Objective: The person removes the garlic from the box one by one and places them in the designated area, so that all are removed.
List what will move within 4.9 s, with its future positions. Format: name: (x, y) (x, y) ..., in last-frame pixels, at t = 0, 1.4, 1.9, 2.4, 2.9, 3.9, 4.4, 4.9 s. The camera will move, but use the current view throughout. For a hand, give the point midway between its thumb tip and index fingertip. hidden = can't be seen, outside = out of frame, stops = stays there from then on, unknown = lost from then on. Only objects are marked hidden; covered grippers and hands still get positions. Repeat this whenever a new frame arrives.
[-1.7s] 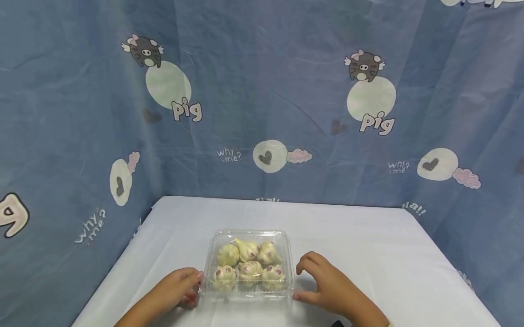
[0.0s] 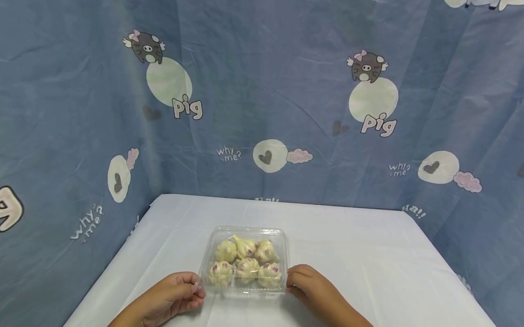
clear plastic hinged box lid: (245, 258) (244, 253) (245, 245) (244, 233) (245, 217) (249, 196) (249, 201) (246, 216)
left hand: (189, 287) (192, 262) stops
right hand: (276, 290) (278, 282) (279, 272) (282, 249) (283, 224) (283, 218) (283, 221) (282, 224)

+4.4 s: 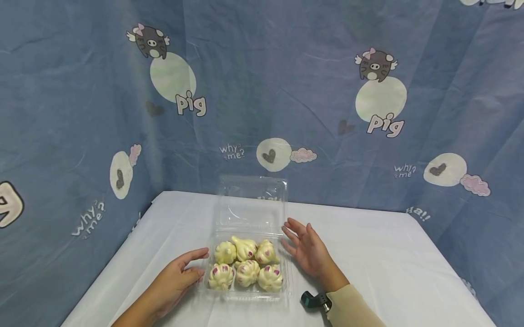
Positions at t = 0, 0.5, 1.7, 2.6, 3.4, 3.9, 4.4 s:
clear plastic hinged box lid: (252, 201) (250, 216) stops
right hand: (286, 221) (284, 224) (284, 230) (291, 224) (268, 239) (257, 256) (252, 259)

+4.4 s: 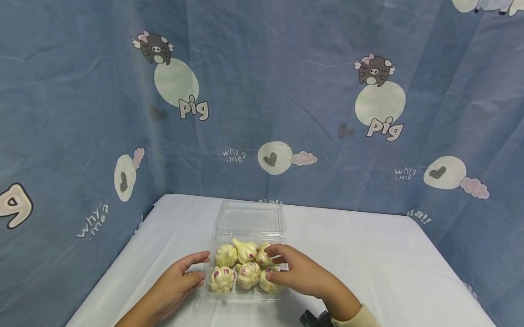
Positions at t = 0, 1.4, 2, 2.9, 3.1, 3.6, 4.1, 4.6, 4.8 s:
garlic bulb with purple marks: (270, 281) (263, 283) (263, 283) (264, 279) (264, 277) (266, 273) (265, 267) (267, 263) (270, 262)
right hand: (253, 260) (244, 285) (247, 285) (248, 278) (248, 275) (249, 269) (250, 261) (253, 257) (256, 255)

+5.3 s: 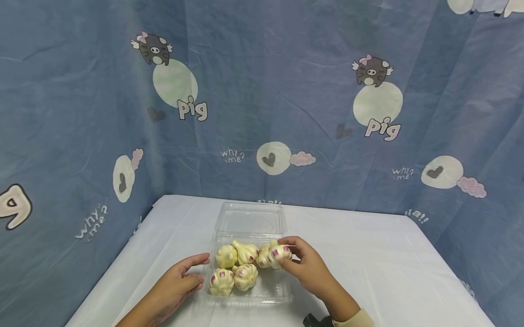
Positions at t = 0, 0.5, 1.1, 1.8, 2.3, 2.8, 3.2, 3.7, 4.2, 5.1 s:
garlic bulb with purple marks: (279, 256) (289, 253) (300, 252) (310, 258) (320, 259) (328, 263) (335, 265) (346, 265) stops
right hand: (265, 249) (275, 248) (286, 246) (297, 251) (306, 252) (314, 254) (322, 256) (331, 256) stops

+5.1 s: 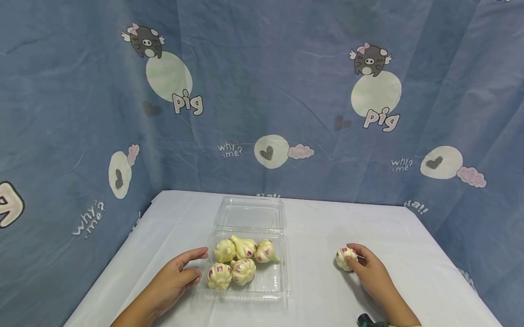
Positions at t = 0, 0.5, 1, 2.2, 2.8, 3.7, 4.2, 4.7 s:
right hand: (333, 249) (333, 248) (333, 249) (341, 241) (331, 240) (298, 245) (279, 239) (266, 240)

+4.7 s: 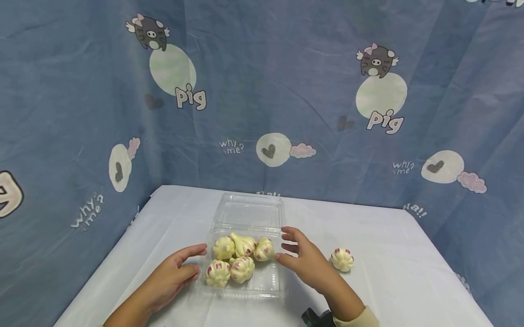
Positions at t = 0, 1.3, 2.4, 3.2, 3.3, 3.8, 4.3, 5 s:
garlic bulb with purple marks: (264, 250) (264, 250) (264, 248) (266, 244) (266, 243) (268, 238) (278, 236) (298, 239)
right hand: (266, 238) (246, 240) (244, 246) (250, 242) (250, 241) (252, 235) (263, 230) (287, 235)

